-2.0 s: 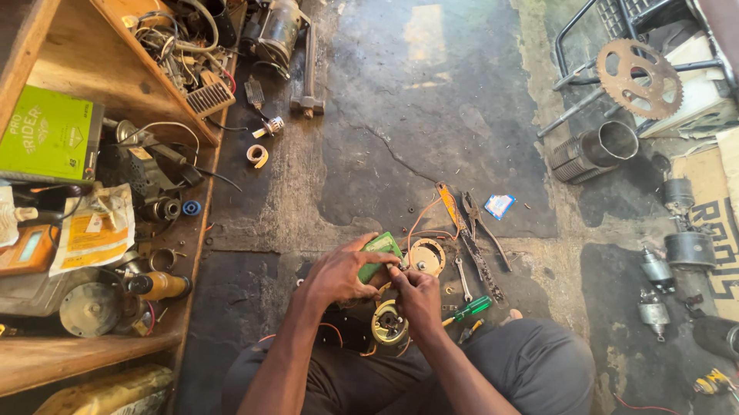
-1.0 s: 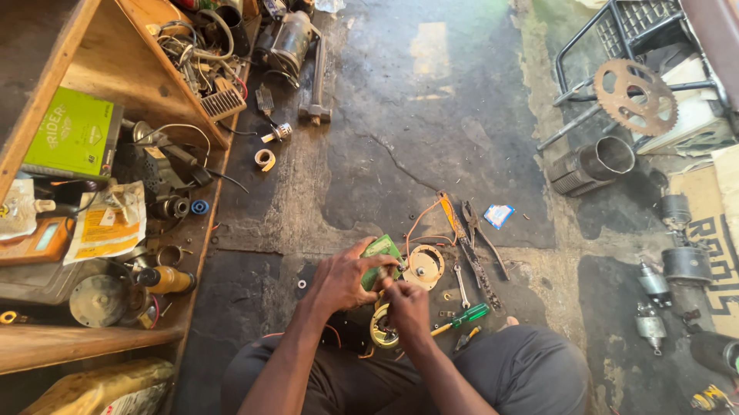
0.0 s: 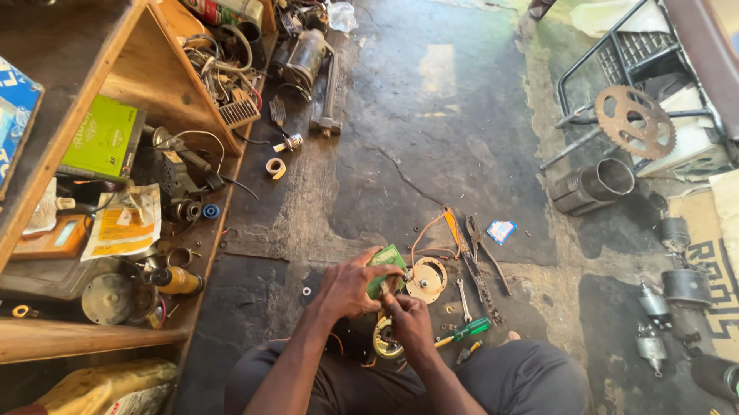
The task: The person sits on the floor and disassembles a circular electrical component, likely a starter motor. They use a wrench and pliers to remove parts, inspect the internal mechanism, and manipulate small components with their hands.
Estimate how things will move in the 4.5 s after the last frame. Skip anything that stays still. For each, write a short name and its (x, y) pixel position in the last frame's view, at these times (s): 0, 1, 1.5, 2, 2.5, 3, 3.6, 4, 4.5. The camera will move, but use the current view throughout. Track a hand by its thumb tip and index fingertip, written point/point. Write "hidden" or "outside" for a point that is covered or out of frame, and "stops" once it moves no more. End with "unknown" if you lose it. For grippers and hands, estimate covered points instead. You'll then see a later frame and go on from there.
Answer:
small flat metal strip: (385, 288) (414, 306) (434, 318) (437, 329) (435, 322) (484, 366) (385, 288) (394, 285) (388, 286)
right hand: (388, 295)/(386, 311) (390, 295)/(385, 296) (447, 316)/(440, 349) (443, 333)/(445, 365) (442, 320)/(442, 354) (474, 359)/(476, 410) (392, 290)/(386, 310) stops

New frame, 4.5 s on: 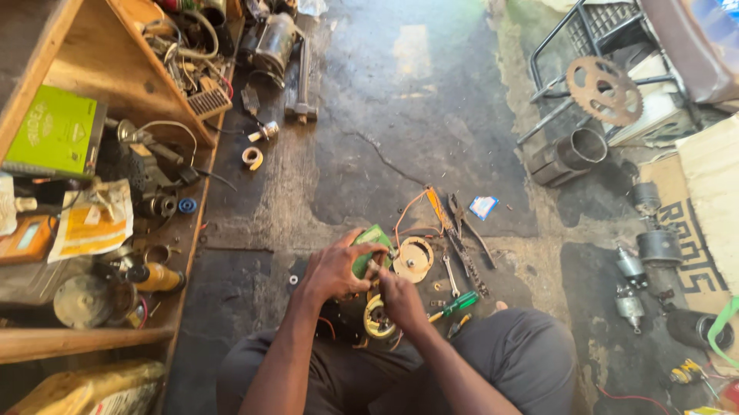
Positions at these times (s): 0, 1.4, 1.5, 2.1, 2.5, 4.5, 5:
round metal diaphragm disc with center stud: (411, 263) (411, 263) (412, 260) (429, 277) (426, 303) hidden (388, 332)
small flat metal strip: (374, 266) (427, 300) (427, 300) (427, 300) hidden hidden hidden
left hand: (369, 289)/(385, 246) (380, 283)/(383, 242) (384, 279)/(381, 241) (433, 322)/(417, 282) (453, 326)/(434, 272) unknown
right hand: (382, 271)/(376, 289) (425, 270)/(429, 262) (421, 264)/(419, 254) (440, 278)/(434, 271) (431, 298)/(415, 287) unknown

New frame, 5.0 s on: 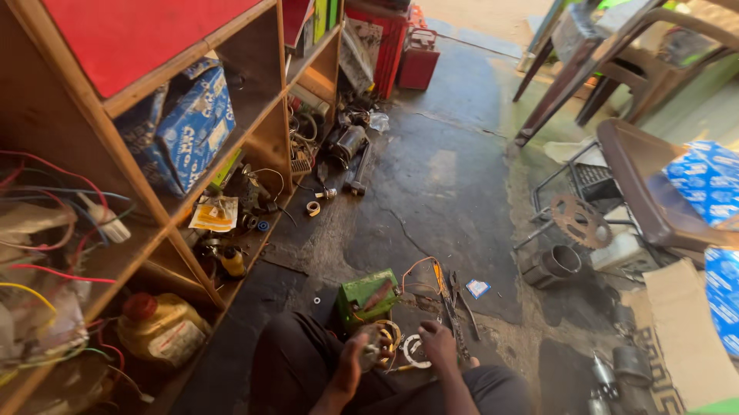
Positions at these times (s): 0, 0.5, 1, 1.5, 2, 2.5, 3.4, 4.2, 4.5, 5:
round metal diaphragm disc with center stud: (369, 348) (370, 353) (372, 346) (357, 340) (357, 333) (361, 335) (374, 339) (366, 332) stops
left hand: (362, 335)/(382, 330) (350, 337)/(376, 333) (344, 335)/(366, 329) (332, 329)/(364, 324) (344, 328)/(360, 318) (350, 331)/(364, 317) (364, 337)/(361, 322) (360, 337)/(363, 331) (364, 337)/(368, 330) (365, 336)/(369, 328)
right hand: (418, 325)/(421, 319) (396, 346)/(391, 333) (376, 379)/(384, 318) (358, 359)/(364, 323) (368, 344)/(367, 335) (366, 349)/(366, 337) (376, 349)/(374, 339) (372, 341)/(375, 334) (372, 341)/(375, 339) (371, 347)/(373, 338)

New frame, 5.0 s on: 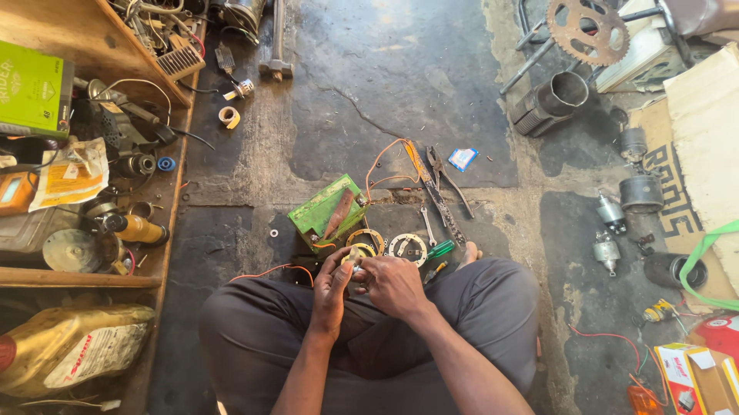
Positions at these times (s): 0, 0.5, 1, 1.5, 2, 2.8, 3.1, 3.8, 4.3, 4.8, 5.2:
round metal diaphragm disc with center stud: (352, 265) (350, 264) (350, 267) (401, 236) (403, 222) (416, 223) stops
brass round housing with mounting tab: (361, 252) (361, 252) (361, 252) (361, 252) (361, 252) (361, 252) (351, 269) (342, 227) (336, 213) (327, 216) (329, 216)
left hand: (346, 265)/(352, 249) (341, 263)/(350, 246) (345, 275)/(344, 240) (335, 263)/(330, 241) (312, 240)/(288, 219) (318, 244)/(297, 221) (311, 240)/(295, 224) (346, 270)/(354, 239) (336, 270)/(343, 232) (342, 267)/(338, 223) (339, 266)/(341, 226)
right hand: (357, 277)/(357, 264) (351, 274)/(358, 261) (356, 275)/(356, 259) (397, 244)/(404, 227) (414, 225)/(411, 218) (387, 238)/(378, 230) (361, 287)/(337, 253) (360, 286)/(355, 219) (350, 290)/(361, 206) (356, 280)/(364, 214) (354, 281)/(365, 214)

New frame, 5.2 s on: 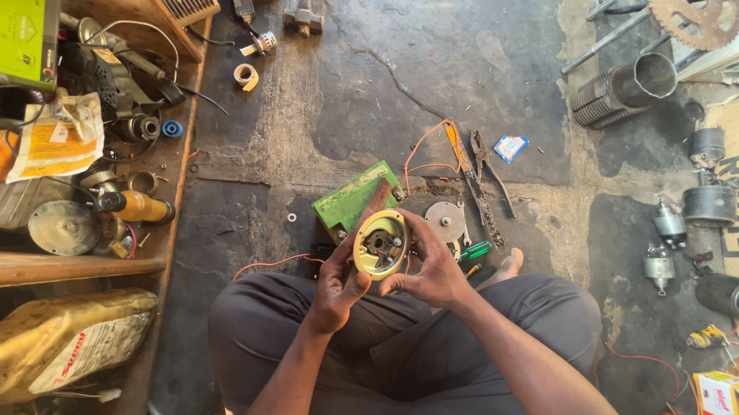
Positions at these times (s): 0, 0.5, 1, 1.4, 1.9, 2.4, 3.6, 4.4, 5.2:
brass round housing with mounting tab: (381, 244) (381, 246) (373, 250) (369, 251) (364, 248) (364, 243) (395, 265) (312, 243) (313, 256)
left hand: (368, 277)/(369, 224) (365, 278)/(370, 228) (365, 292)/(362, 243) (368, 299)/(362, 257) (383, 309)/(361, 271) (383, 307)/(361, 268) (391, 273)/(385, 249) (257, 236)/(301, 222) (274, 240)/(313, 230)
right hand: (381, 292)/(396, 211) (382, 297)/(397, 213) (389, 310)/(389, 214) (389, 303)/(383, 231) (408, 307)/(381, 239) (413, 304)/(383, 238) (398, 258)/(392, 215) (467, 175)/(473, 159) (466, 232)/(482, 222)

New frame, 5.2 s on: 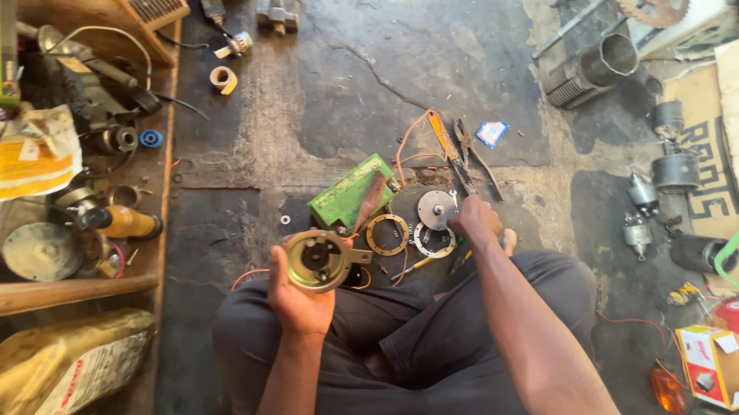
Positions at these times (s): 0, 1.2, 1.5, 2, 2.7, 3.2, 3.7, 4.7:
brass round housing with mounting tab: (315, 261) (329, 262) (337, 261) (341, 265) (367, 278) (364, 262) (361, 260) (362, 268)
small silver wrench: (455, 202) (455, 202) (462, 201) (448, 194) (458, 187) (402, 246) (379, 252) (377, 261)
left hand: (269, 250)/(307, 235) (293, 247)/(316, 240) (307, 246)/(323, 236) (310, 248)/(340, 238) (331, 246)/(383, 255) (328, 241)/(351, 232) (324, 243)/(350, 242) (327, 247)/(352, 252)
right hand: (455, 222)/(470, 212) (463, 219)/(472, 211) (457, 213)/(470, 207) (450, 207)/(465, 204) (448, 199)/(464, 193) (422, 242)/(425, 236) (393, 257)/(392, 262) (399, 275)/(390, 272)

